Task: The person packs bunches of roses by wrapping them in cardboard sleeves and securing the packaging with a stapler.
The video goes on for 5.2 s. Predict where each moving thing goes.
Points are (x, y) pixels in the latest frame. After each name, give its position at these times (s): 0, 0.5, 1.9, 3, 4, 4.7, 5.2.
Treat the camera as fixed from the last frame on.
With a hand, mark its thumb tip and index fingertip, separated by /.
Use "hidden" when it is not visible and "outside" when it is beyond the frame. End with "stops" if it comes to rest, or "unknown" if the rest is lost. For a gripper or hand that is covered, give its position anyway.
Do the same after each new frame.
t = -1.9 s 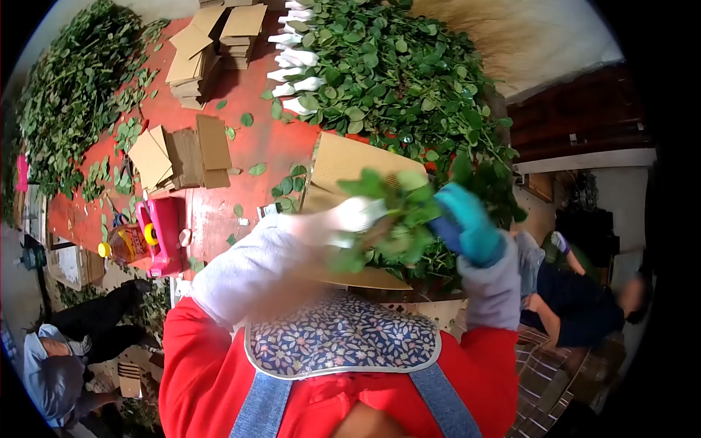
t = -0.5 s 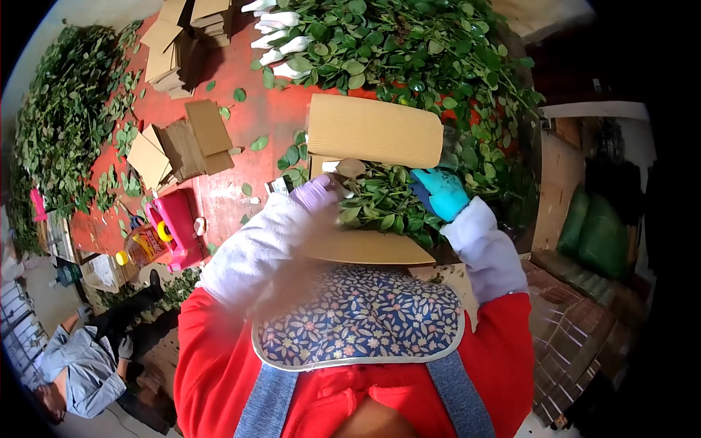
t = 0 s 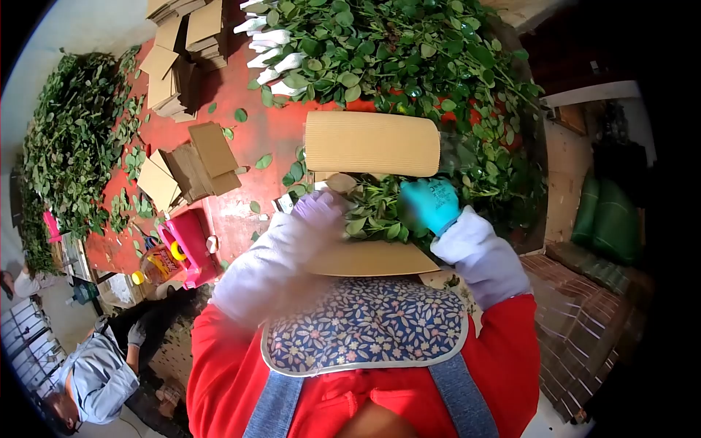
leafy rose stem: (386, 201) (391, 206) (412, 204) hidden hidden hidden hidden
leafy rose stem: hidden hidden outside (410, 188) (407, 193) (402, 192) (395, 191)
white mesh bud cover: hidden hidden outside (344, 181) (341, 179) (344, 185) (316, 188)
left hand: (340, 229)/(347, 207) (350, 233)/(358, 205) (349, 219)/(350, 198) (356, 193)/(361, 173) (344, 214)/(349, 200) (332, 189)/(337, 187) (328, 186)/(329, 187)
right hand: (414, 199)/(411, 187) (412, 209)/(408, 201) outside (455, 204)/(449, 177) (375, 186)/(375, 176) (383, 190)/(374, 172) (383, 197)/(377, 176)

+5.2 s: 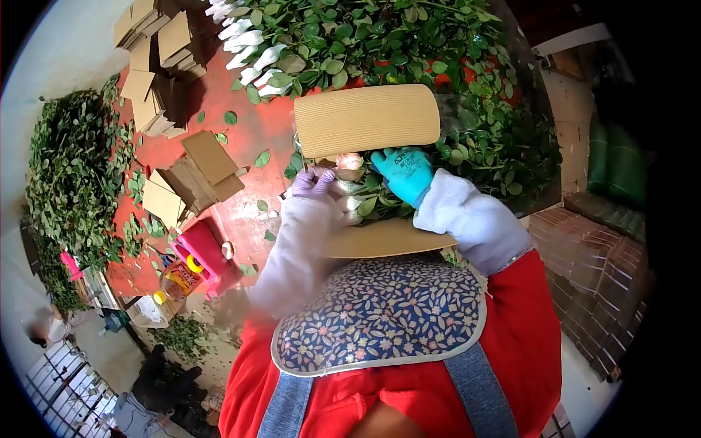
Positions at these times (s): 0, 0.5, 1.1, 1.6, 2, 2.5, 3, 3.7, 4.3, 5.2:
left hand: (330, 171)/(330, 172) (338, 186)/(334, 181) (343, 210)/(336, 200) (337, 201)/(335, 194) (342, 211)/(334, 200) (341, 212)/(337, 200) (334, 198)/(330, 196) (322, 191)/(318, 191) (330, 213)/(326, 209) (337, 223)/(334, 220)
right hand: (389, 172)/(379, 152) (387, 182)/(375, 170) (362, 200)/(349, 184) (378, 197)/(389, 182) (376, 186)/(382, 176) (369, 184)/(380, 180) (376, 189)/(373, 179) (374, 193)/(376, 185) (372, 205)/(369, 195) (376, 218)/(380, 214)

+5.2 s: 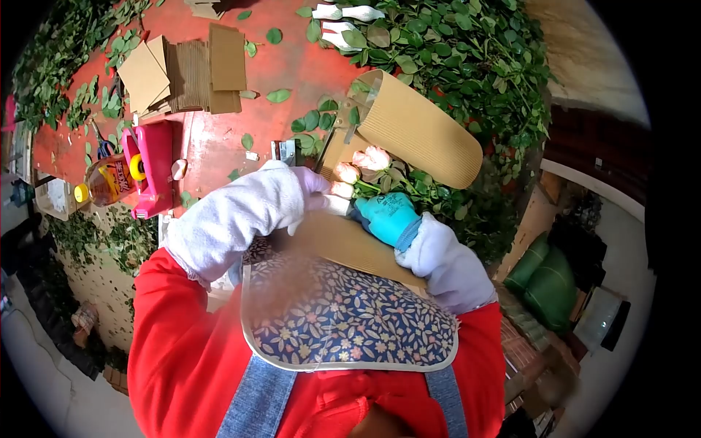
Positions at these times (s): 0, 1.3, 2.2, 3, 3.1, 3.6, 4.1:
leafy rose stem: hidden (385, 210) (410, 212) (429, 224) (447, 234) (523, 324) (482, 318)
left hand: (324, 201)/(319, 195) (317, 210)/(344, 205) (345, 195)/(365, 181) (361, 190)/(396, 170) (355, 187)/(393, 165) (343, 184)/(388, 161) (349, 183)/(392, 163)
right hand: (362, 215)/(367, 214) (364, 204)/(365, 191) (378, 209)/(372, 197) (401, 224)/(397, 204) (423, 230)/(414, 209) (542, 360)/(544, 356) (504, 317)/(504, 312)

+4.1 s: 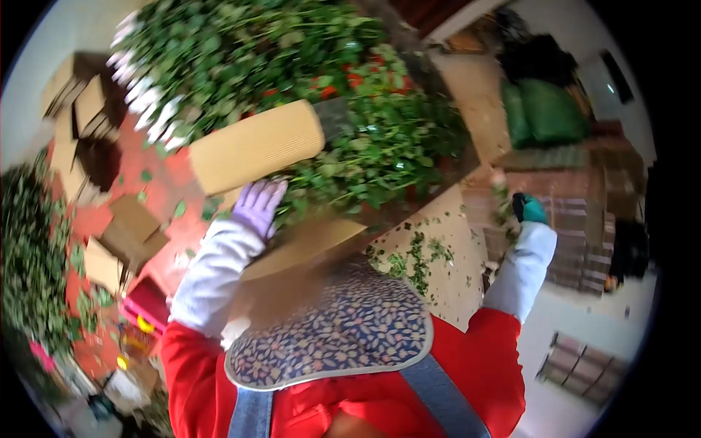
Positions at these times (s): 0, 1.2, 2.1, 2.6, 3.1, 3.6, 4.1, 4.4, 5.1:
left hand: (273, 225)/(281, 184) (245, 251)/(254, 246) (251, 227)/(260, 206) (250, 241)/(257, 222) (273, 255)/(282, 241) (272, 252)/(271, 232) (273, 250)/(273, 231) (271, 250)/(271, 234) (275, 235)/(277, 218)
right hand: (522, 189)/(519, 184) (285, 244)/(282, 236) (288, 241)/(291, 239) (285, 238)/(287, 239) (291, 232)/(284, 223) (284, 232)/(275, 221) (314, 216)/(316, 211) (292, 209)/(294, 202) (280, 214)/(280, 211)

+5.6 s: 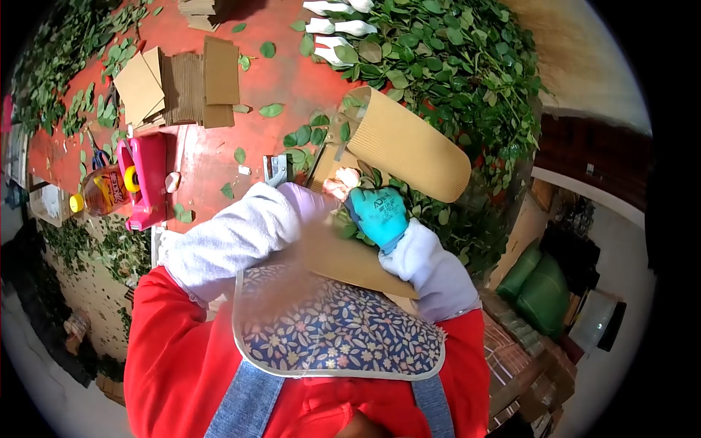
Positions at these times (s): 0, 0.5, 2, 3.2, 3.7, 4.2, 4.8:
leafy rose stem: hidden hidden hidden (475, 33) (513, 37) (408, 202) (408, 205)
white mesh bud cover: hidden hidden hidden outside outside (358, 169) (357, 170)
right hand: (354, 203)/(360, 203) (357, 207)/(365, 203) (357, 183)/(357, 167) (504, 46)/(506, 45) (573, 122)/(580, 104) (463, 227)/(463, 214) (381, 196)/(382, 178)

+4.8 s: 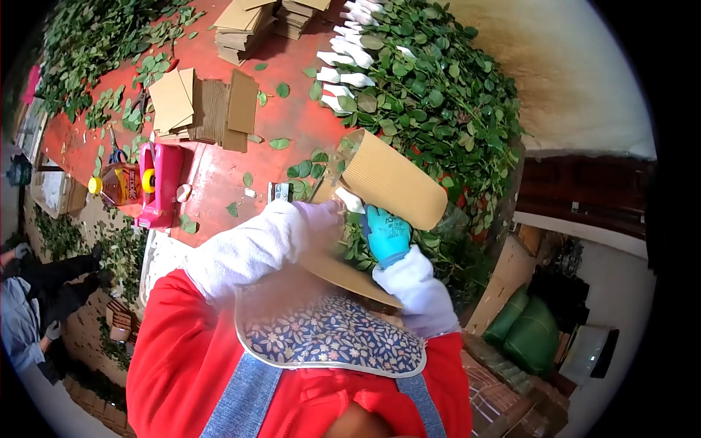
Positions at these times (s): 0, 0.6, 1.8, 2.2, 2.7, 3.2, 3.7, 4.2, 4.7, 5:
large corrugated cardboard sleeve: (392, 184) (392, 184) (392, 184) (392, 184) (392, 184) (392, 184) (392, 184) (373, 247) (352, 236) (355, 236)
leafy rose stem: (392, 234) (381, 229) (368, 226) (366, 226) (375, 223) (377, 220) (399, 233) hidden hidden hidden
white mesh bud cover: (349, 200) (342, 194) (281, 172) stops
left hand: (319, 236)/(339, 231) (325, 190)/(322, 183) (331, 228)/(347, 217) (343, 224)/(358, 210) (337, 217)/(349, 204) (312, 211)/(326, 202) (345, 225)/(358, 214) (342, 225)/(354, 210) (225, 133)/(202, 112) (170, 104)/(140, 99)
right hand: (368, 223)/(371, 208) (367, 214)/(369, 199) (366, 215)/(362, 192) (361, 217)/(356, 198) (358, 221)/(362, 198) (352, 211)/(359, 196) (450, 200)/(456, 194) (438, 231)/(416, 220) (344, 248)/(352, 217) (344, 248)/(353, 217)

